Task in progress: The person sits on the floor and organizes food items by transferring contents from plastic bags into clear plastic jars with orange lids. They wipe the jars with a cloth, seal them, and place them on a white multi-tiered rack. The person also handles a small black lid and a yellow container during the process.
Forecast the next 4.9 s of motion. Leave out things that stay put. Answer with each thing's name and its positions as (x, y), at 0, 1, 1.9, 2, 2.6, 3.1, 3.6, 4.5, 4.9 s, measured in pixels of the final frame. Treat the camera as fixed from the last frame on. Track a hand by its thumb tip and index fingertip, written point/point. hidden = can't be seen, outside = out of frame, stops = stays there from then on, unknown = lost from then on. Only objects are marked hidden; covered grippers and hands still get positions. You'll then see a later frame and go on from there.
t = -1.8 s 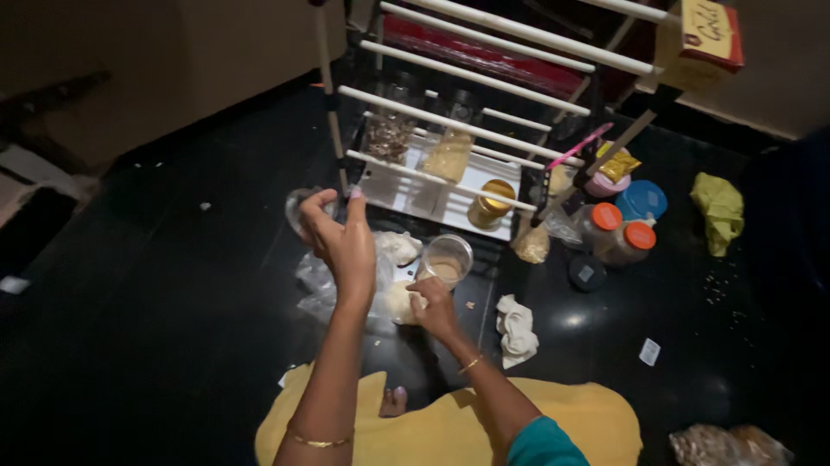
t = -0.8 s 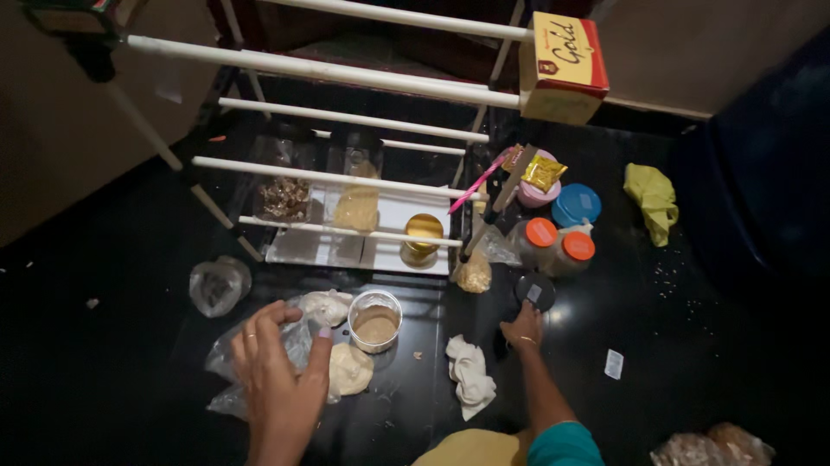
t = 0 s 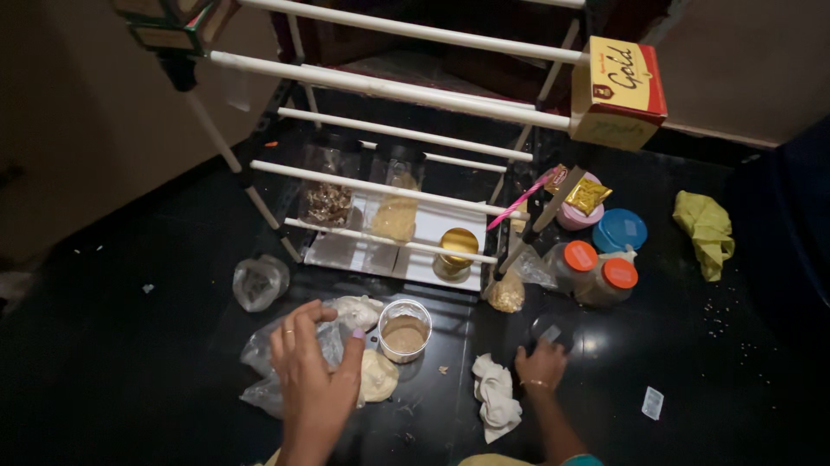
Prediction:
black round lid: (552, 334) (447, 343) (345, 428) (344, 426) (347, 422) (358, 408) (337, 434) (349, 427) (354, 428)
short piece of clear tape: (550, 334) (452, 348) (338, 450) (338, 448) (339, 442) (350, 425) (324, 449) (335, 443) (343, 441)
left hand: (358, 336)/(328, 315) (385, 311)/(394, 311) (328, 338)/(354, 322) (329, 337)/(352, 323) (325, 336)/(353, 317) (336, 337)/(365, 314) (323, 332)/(354, 302) (354, 330)/(370, 305) (360, 324)/(375, 305)
right hand: (517, 347)/(549, 330) (428, 363)/(497, 285) (361, 430)/(415, 342) (361, 430)/(414, 340) (361, 427)/(429, 331) (358, 411)/(436, 332) (372, 412)/(428, 362) (369, 401)/(399, 358) (369, 400)/(408, 379)

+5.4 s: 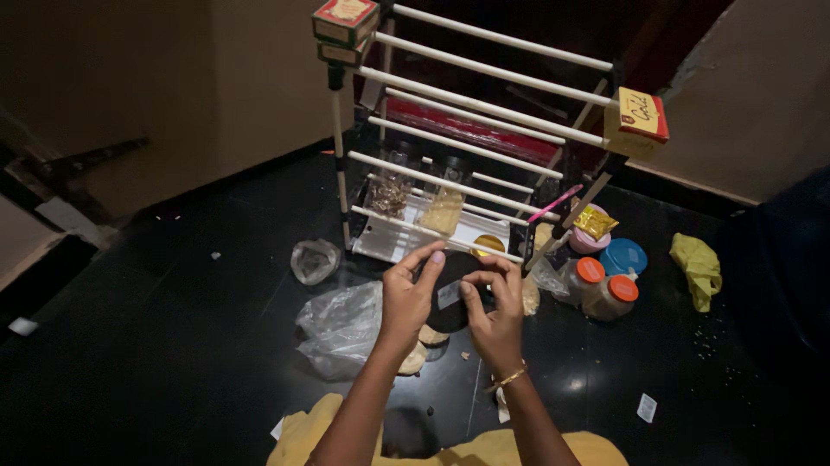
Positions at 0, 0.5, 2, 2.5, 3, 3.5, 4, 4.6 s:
black round lid: (451, 290) (443, 289) (350, 238) (352, 237) (386, 253) (390, 255) (402, 257) (418, 267)
short piece of clear tape: (450, 294) (439, 296) (350, 310) (351, 313) (339, 316) (346, 311) (355, 311) (361, 314)
long strip of clear tape: (371, 93) (371, 93) (367, 82) (371, 17) (377, 264) (372, 265) (393, 261) (409, 269)
left hand: (440, 255)/(445, 246) (429, 251)/(424, 245) (309, 237)/(312, 237) (314, 235)/(317, 233) (352, 235)/(351, 232) (361, 231)/(360, 230) (374, 235)/(366, 230) (390, 236)/(380, 226)
right hand: (464, 284)/(469, 280) (455, 301)/(457, 300) (369, 97)/(371, 106) (376, 34)/(375, 41) (404, 249)/(415, 246) (399, 264)/(411, 249) (400, 267)/(439, 252) (426, 257)/(422, 222)

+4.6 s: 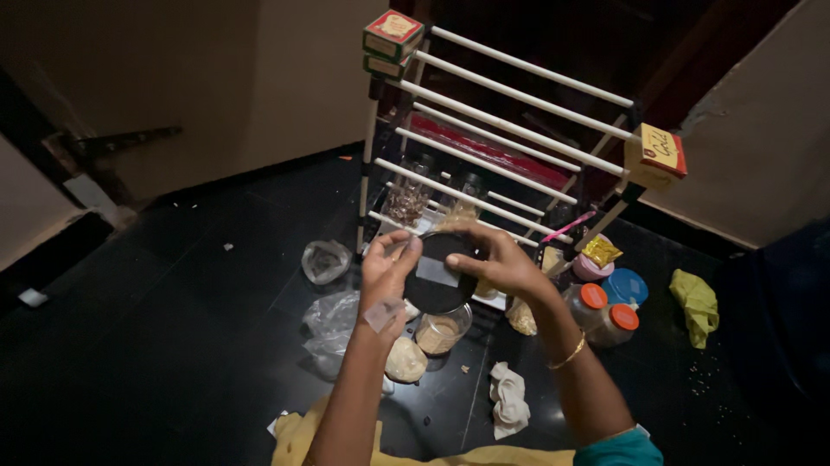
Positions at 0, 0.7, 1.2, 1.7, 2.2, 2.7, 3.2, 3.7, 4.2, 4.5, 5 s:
black round lid: (438, 273) (440, 252) (457, 296) (478, 302) (440, 316) (441, 312) (518, 309) (561, 272) (554, 278) (547, 274) (555, 286)
clear jar of brown grain: (442, 329) (442, 329) (442, 329) (442, 329) (442, 329) (439, 321) (504, 298) (610, 273) (565, 280) (529, 274) (561, 287)
short piece of clear tape: (381, 313) (408, 323) (396, 335) (380, 333) (372, 330) (371, 325) (383, 321) (396, 324) stops
long strip of clear tape: (437, 272) (442, 245) (463, 292) (483, 304) (443, 316) (444, 314) (524, 316) (570, 270) hidden hidden hidden
left hand: (416, 241)/(406, 232) (448, 266)/(419, 240) (450, 304)/(447, 255) (413, 267)/(394, 253) (403, 261)/(392, 255) (403, 259)/(398, 255) (413, 260)/(406, 256) (432, 249)/(439, 240) (430, 252)/(427, 225) (422, 246)/(433, 237) (423, 248)/(428, 239)
right hand: (448, 264)/(445, 232) (467, 260)/(468, 244) (462, 350)/(469, 245) (463, 326)/(492, 283) (425, 333)/(454, 303) (425, 329)/(457, 298) (494, 321)/(536, 294) (525, 315)/(574, 235) (564, 262)/(568, 242) (580, 343)/(599, 242) (538, 317)/(574, 225)

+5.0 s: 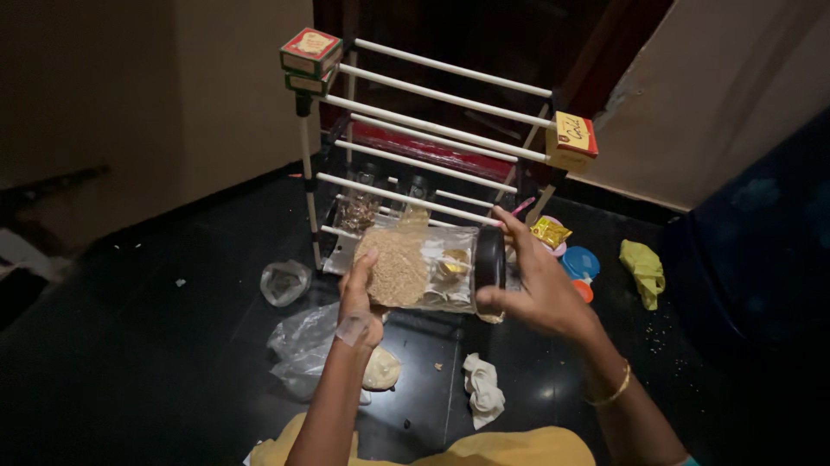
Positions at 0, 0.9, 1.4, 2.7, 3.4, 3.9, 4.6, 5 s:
black round lid: (490, 271) (492, 249) (448, 184) (459, 239) (476, 199) (463, 194) stops
clear jar of brown grain: (419, 268) (438, 273) (435, 250) (451, 280) (466, 233) (458, 230) (452, 240) (452, 240)
short piece of clear tape: (351, 329) (374, 324) (381, 344) (352, 337) (353, 350) (359, 353) (364, 350) (366, 354)
left hand: (370, 253)/(377, 244) (382, 255)/(422, 261) (387, 264)/(415, 264) (366, 277)/(357, 278) (368, 285)/(361, 281) (376, 286)/(366, 283) (380, 285)/(369, 281) (387, 288)/(376, 287)
right hand: (477, 301)/(501, 213) (458, 300)/(512, 234) (469, 228)/(458, 213) (457, 272)/(453, 275) (457, 238)/(479, 235) (445, 241)/(466, 241) (462, 257)/(481, 244) (454, 303)/(462, 290)

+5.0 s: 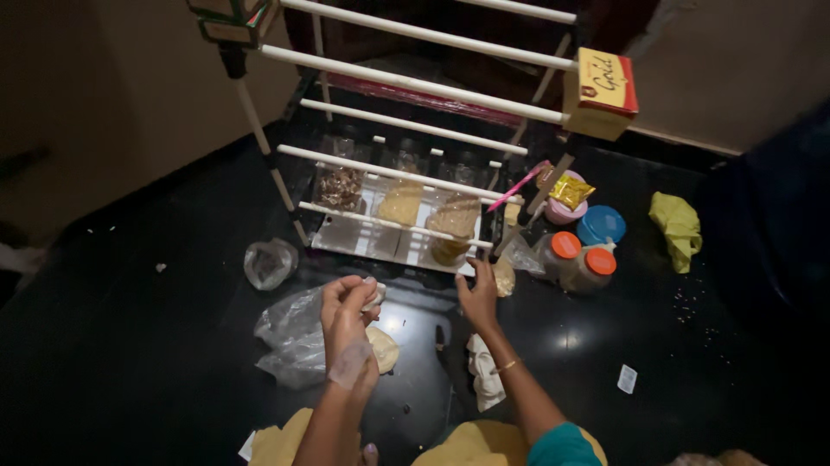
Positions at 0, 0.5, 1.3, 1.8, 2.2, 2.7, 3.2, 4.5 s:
left hand: (369, 283)/(357, 281) (362, 285)/(354, 280) (373, 289)/(360, 280) (372, 287)/(362, 278) (373, 291)/(362, 282) (380, 289)/(369, 281) (386, 281)/(377, 278) (358, 308)/(356, 298)
right hand: (458, 275)/(468, 259) (452, 208)/(490, 197) (448, 209)/(479, 199) (456, 198)/(466, 192) (447, 200)/(471, 193) (468, 244)/(480, 232) (462, 324)/(461, 321) (474, 292)/(486, 290)

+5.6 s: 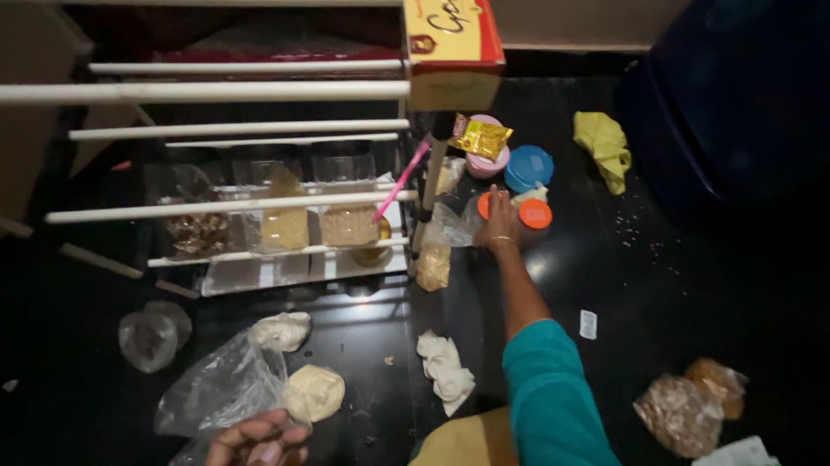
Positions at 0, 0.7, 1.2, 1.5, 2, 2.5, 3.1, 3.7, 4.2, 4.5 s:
plastic jar with yellow label: (479, 221) (479, 254) (469, 302) (444, 315) outside outside outside outside outside outside
orange lid: (488, 205) (488, 238) (479, 286) (478, 295) (403, 460) outside (324, 440) (386, 393) (398, 394) (398, 394)
left hand: (267, 445)/(264, 432) (295, 417)/(286, 407) (313, 378)/(308, 367) (305, 382)/(304, 374) (261, 458)/(237, 360) outside/(180, 381) outside/(71, 414) outside/(89, 400) outside/(79, 413) outside/(69, 419)
right hand: (483, 234)/(498, 189) (477, 254)/(490, 224) (462, 300)/(486, 265) (453, 299)/(482, 268) (399, 428)/(406, 320) outside/(313, 354) (347, 430)/(351, 335) (383, 406)/(391, 354) (331, 398)/(321, 375) (330, 387)/(328, 384)

